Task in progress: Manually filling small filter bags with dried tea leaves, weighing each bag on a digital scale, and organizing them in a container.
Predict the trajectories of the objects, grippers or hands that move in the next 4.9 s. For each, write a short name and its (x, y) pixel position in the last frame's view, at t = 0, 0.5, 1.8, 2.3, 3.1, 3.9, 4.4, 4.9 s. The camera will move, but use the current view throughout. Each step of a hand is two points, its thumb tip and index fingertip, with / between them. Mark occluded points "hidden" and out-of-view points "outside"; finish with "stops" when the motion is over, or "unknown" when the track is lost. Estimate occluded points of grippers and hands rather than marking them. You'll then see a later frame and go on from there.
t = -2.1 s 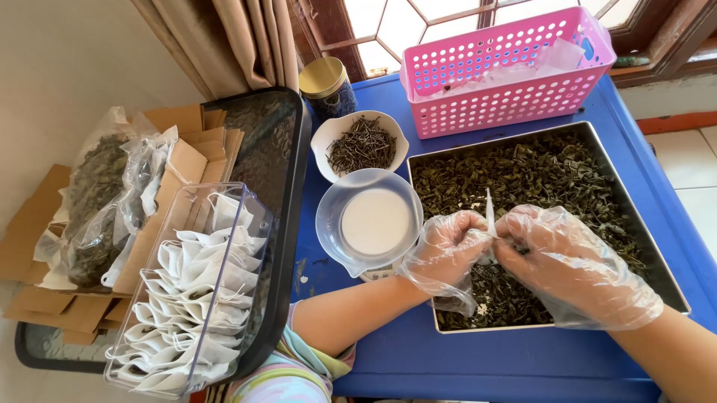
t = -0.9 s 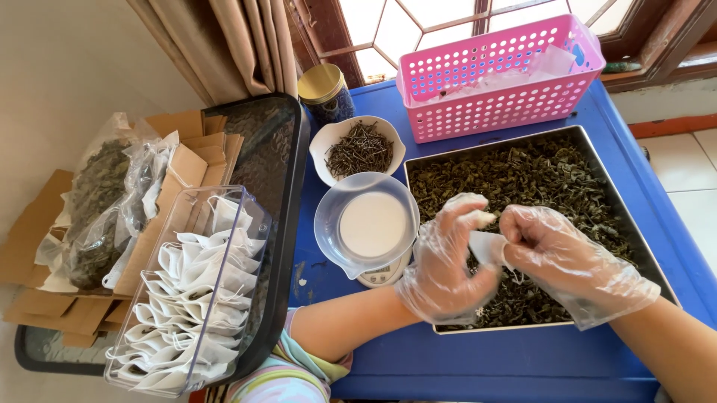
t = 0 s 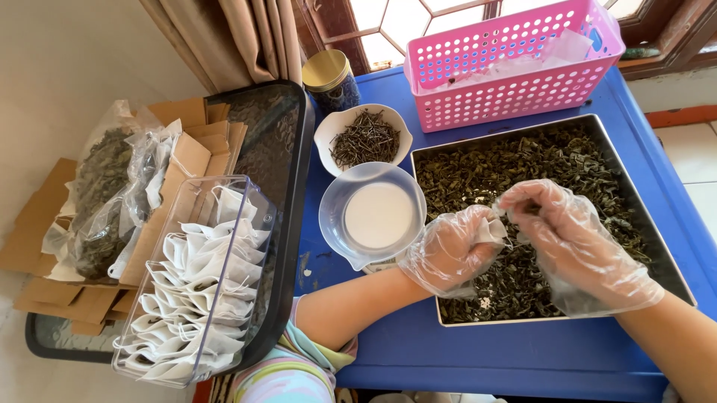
small white filter bag: (491, 231) (489, 233) (483, 231) (486, 236) (481, 219) (486, 225) stops
pinch of dried tea leaves: hidden hidden hidden hidden hidden (529, 205) (515, 211) (523, 207)
left hand: (496, 237)/(498, 233) (497, 242)/(495, 234) (498, 242)/(505, 218) (506, 250)/(496, 236) (485, 230)/(482, 218) (484, 241)/(492, 236) (488, 238)/(498, 223) (482, 239)/(500, 227)
right hand: (524, 217)/(504, 206) (518, 232)/(485, 215) (494, 236)/(501, 237) (495, 236)/(502, 243) (508, 245)/(509, 230) (516, 215)/(512, 199) (524, 216)/(514, 191) (520, 213)/(518, 201)

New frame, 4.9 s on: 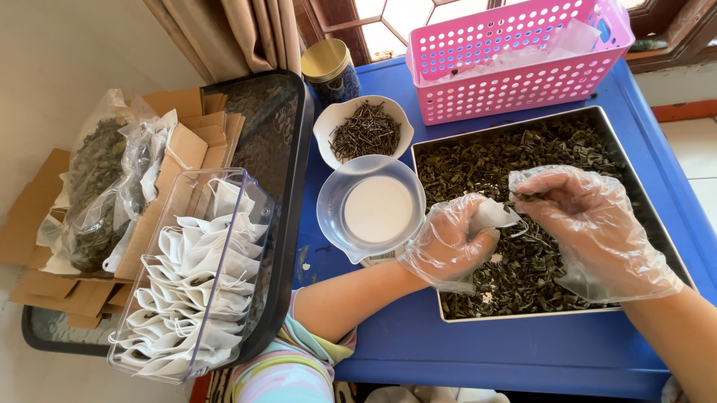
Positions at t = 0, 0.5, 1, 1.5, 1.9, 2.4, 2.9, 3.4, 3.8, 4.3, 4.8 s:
pinch of dried tea leaves: (527, 198) (514, 204) (502, 210) (494, 212) (497, 211) (497, 209) (489, 212) (493, 212) hidden hidden hidden
right hand: (524, 204)/(522, 192) (520, 206)/(515, 202) (511, 219)/(504, 208) (507, 221)/(503, 217) (516, 210)/(516, 213) (518, 206)/(513, 203) (511, 219)/(499, 215) (514, 214)/(506, 210) (494, 233)/(486, 215) (511, 211)/(509, 209) (502, 221)/(501, 213)

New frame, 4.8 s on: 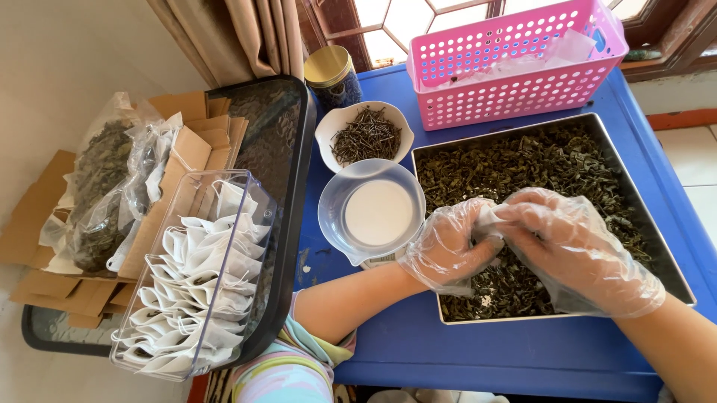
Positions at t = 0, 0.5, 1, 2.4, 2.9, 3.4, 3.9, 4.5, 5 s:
pinch of dried tea leaves: hidden hidden hidden hidden hidden (517, 213) (508, 218) stops
left hand: (497, 235)/(503, 233) (502, 245)/(500, 230) (492, 237)/(495, 229) (481, 221)/(480, 214) (489, 222)/(485, 221) (502, 236)/(486, 238) (502, 235)/(483, 242) stops
right hand: (503, 224)/(502, 217) (496, 237)/(499, 233) (496, 236)/(491, 227) (490, 268)/(492, 249) (528, 199)/(525, 196) (532, 217)/(529, 207) (526, 218)/(515, 216) (522, 215)/(504, 217) (521, 212)/(504, 218)

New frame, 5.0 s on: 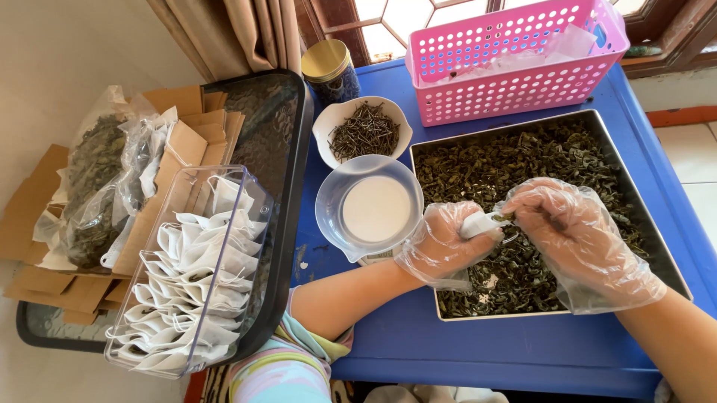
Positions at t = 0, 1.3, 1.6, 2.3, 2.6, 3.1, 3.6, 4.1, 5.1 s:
small white filter bag: (481, 225) (493, 232) (494, 239) (482, 221) (480, 221) (475, 219) (477, 221) (489, 213) (492, 217)
left hand: (499, 231)/(478, 238) (494, 242)/(470, 237) (500, 249)/(476, 248) (503, 234)/(479, 239) (502, 229)/(476, 241) (499, 226)/(490, 223) (502, 232)/(499, 219) (473, 205)/(476, 199) (481, 208)/(483, 208)
right hand: (521, 209)/(503, 215) (519, 208)/(516, 198) (508, 213)/(509, 206) (515, 219)/(513, 206) (520, 218)/(512, 218) (506, 230)/(497, 211) (501, 224)/(491, 214) (514, 209)/(513, 204) (513, 213)/(507, 212)

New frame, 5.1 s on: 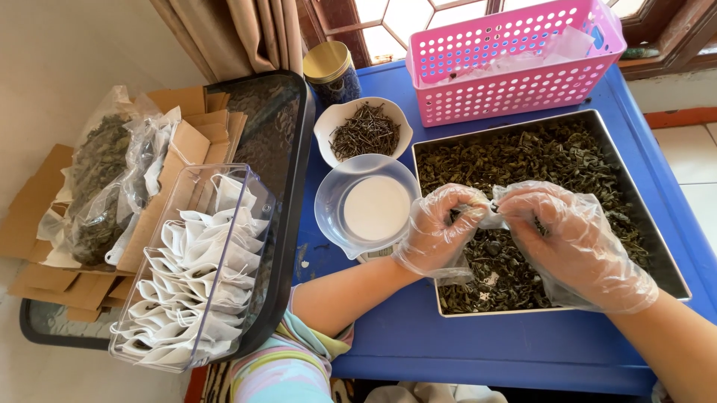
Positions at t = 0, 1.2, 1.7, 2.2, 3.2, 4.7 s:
small white filter bag: (492, 216) (496, 216) (491, 214) (494, 218) (488, 224) (477, 221)
left hand: (480, 207)/(482, 208) (481, 209)/(482, 209) (486, 211)/(488, 217) (479, 207)/(479, 208) (477, 265)/(510, 221) (484, 226)/(474, 236)
right hand: (512, 212)/(506, 211) (521, 205)/(514, 207) (516, 209)/(508, 214) (507, 220)/(505, 203) (495, 233)/(502, 228) (511, 190)/(508, 180)

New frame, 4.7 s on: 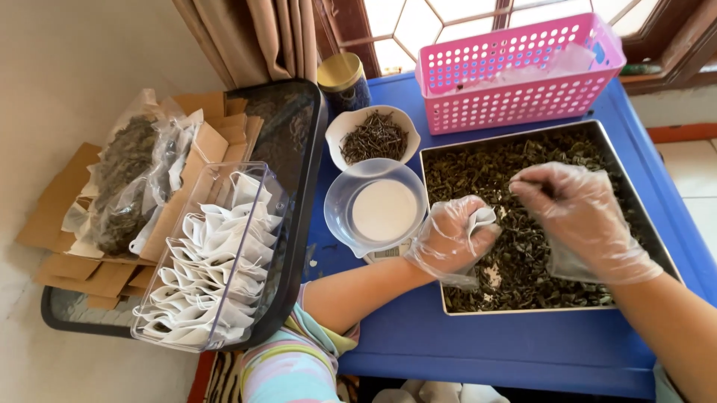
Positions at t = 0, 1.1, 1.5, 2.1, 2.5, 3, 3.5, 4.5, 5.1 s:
pinch of dried tea leaves: hidden (507, 200) (524, 182) (500, 208) (494, 213) (496, 217) (497, 218) hidden hidden
left hand: (490, 224)/(479, 233) (489, 237)/(476, 228) (494, 225)/(476, 233) (504, 226)/(494, 230) (500, 227)/(506, 217) (498, 230)/(515, 213) (500, 230)/(502, 229) (497, 230)/(484, 234) (497, 233)/(493, 208)
right hand: (515, 191)/(513, 182) (517, 203)/(510, 191) (529, 192)/(518, 179) (512, 212)/(498, 202) (510, 214)/(504, 207) (508, 220)/(500, 210) (515, 218)/(510, 207) (514, 222)/(489, 216) (495, 224)/(489, 228)

